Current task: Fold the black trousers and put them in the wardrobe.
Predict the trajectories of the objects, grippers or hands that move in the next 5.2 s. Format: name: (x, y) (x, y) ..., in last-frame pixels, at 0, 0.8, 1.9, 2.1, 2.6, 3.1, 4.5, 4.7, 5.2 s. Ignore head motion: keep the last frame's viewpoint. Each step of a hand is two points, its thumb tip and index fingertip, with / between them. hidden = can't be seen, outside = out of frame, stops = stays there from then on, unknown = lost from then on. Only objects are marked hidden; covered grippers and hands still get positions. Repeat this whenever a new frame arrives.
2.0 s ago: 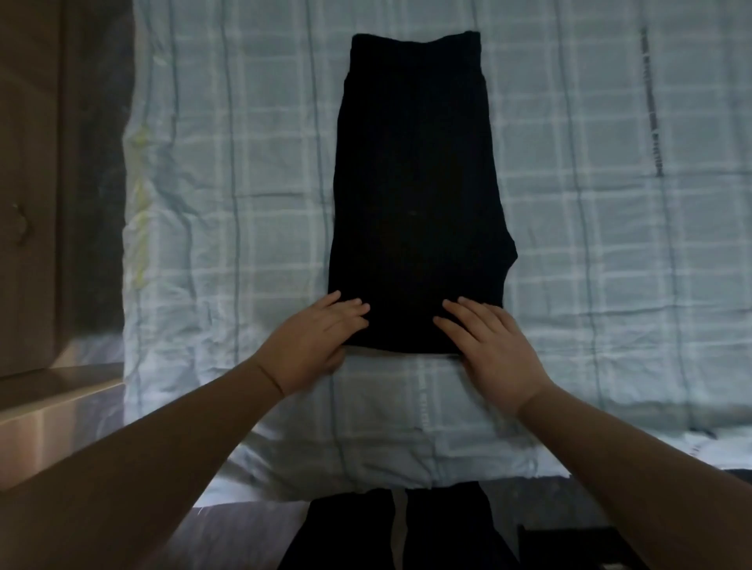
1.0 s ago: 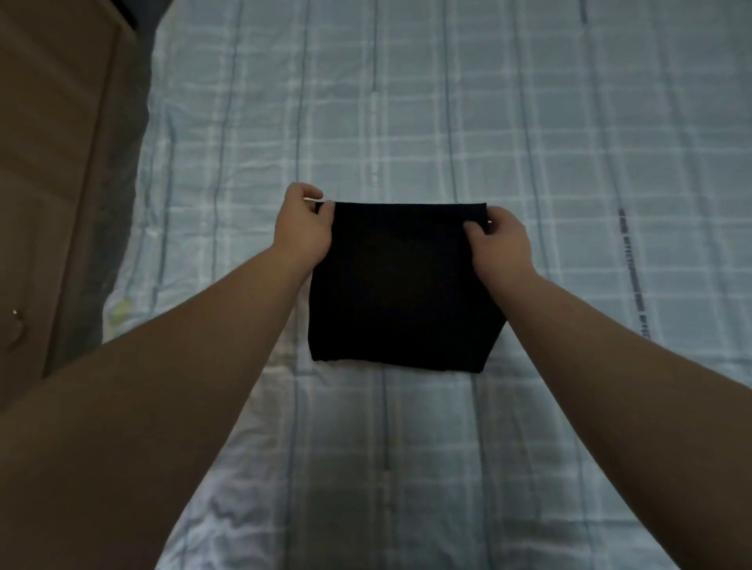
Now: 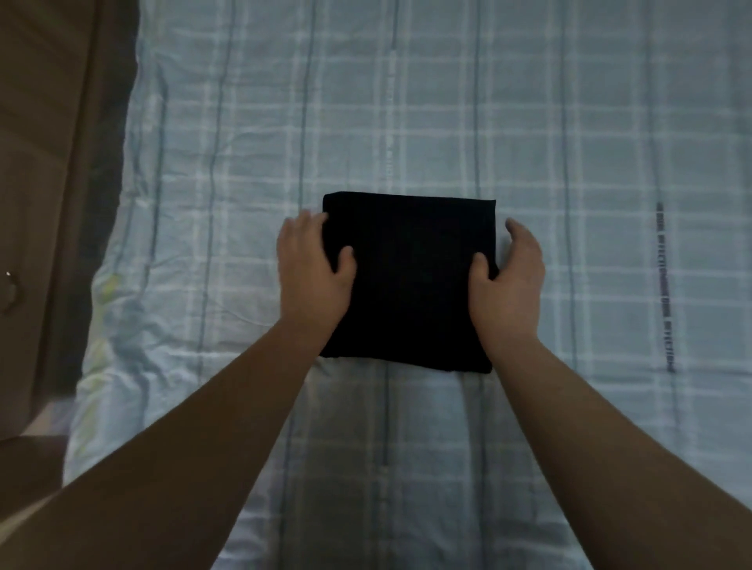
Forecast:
black trousers: (409, 282) (401, 310) hidden hidden hidden hidden hidden hidden hidden
left hand: (346, 245)/(326, 216) (351, 317)/(346, 317) unknown
right hand: (481, 254)/(511, 221) (446, 310)/(456, 296) unknown

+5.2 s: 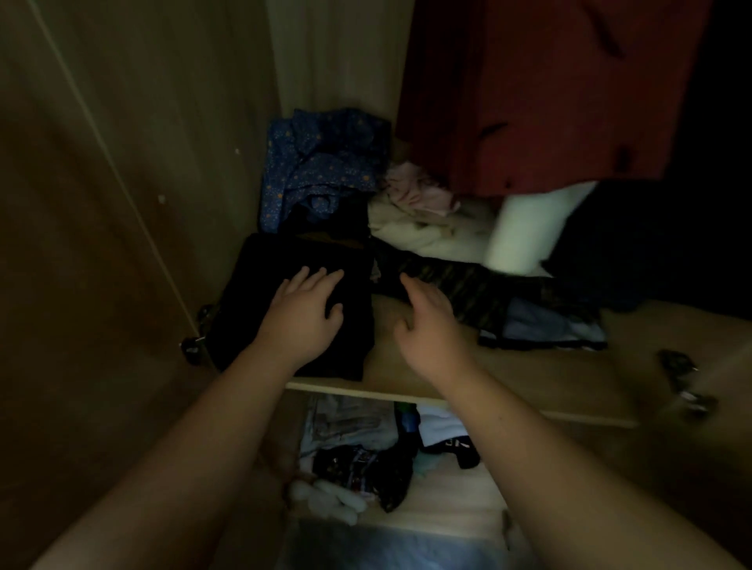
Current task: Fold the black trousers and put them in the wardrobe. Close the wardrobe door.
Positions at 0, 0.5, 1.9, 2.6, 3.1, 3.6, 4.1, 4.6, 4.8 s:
wooden wardrobe door with brass handle: (719, 494) (719, 494) (528, 347) (595, 273) (572, 280) stops
wooden wardrobe door with brass handle: (65, 306) (65, 306) (65, 306) (65, 306) (65, 306) (65, 306) (65, 306) (158, 323) (270, 308)
left hand: (339, 304)/(339, 267) outside/(654, 543) outside/(435, 543) (369, 404)/(352, 344) (375, 569)/(342, 486) outside outside outside outside
right hand: (400, 318)/(406, 277) outside outside (440, 378)/(470, 362) outside/(443, 486) outside outside outside outside

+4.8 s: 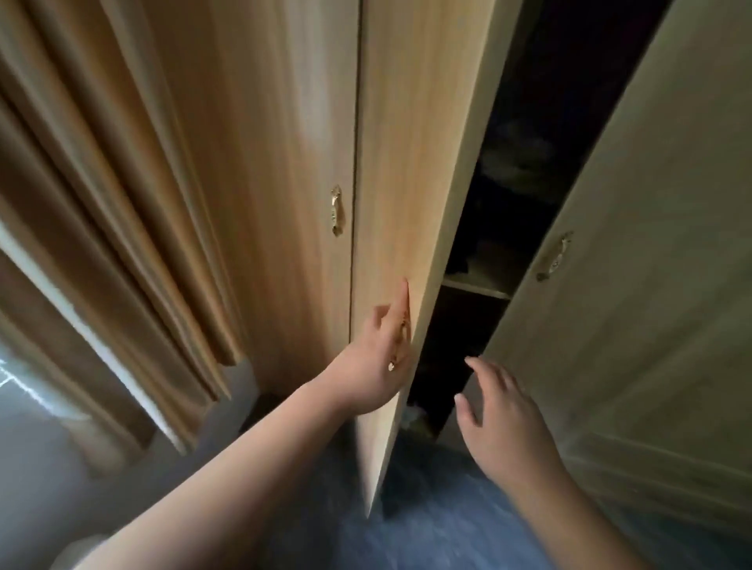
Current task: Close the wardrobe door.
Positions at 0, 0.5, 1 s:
wooden wardrobe door with brass handle: (411, 212) (421, 183) (412, 187)
left hand: (418, 353)/(404, 277) (534, 273)/(530, 222) (531, 253)/(538, 200)
right hand: (458, 395)/(466, 359) (596, 333)/(593, 303) (584, 312)/(580, 288)

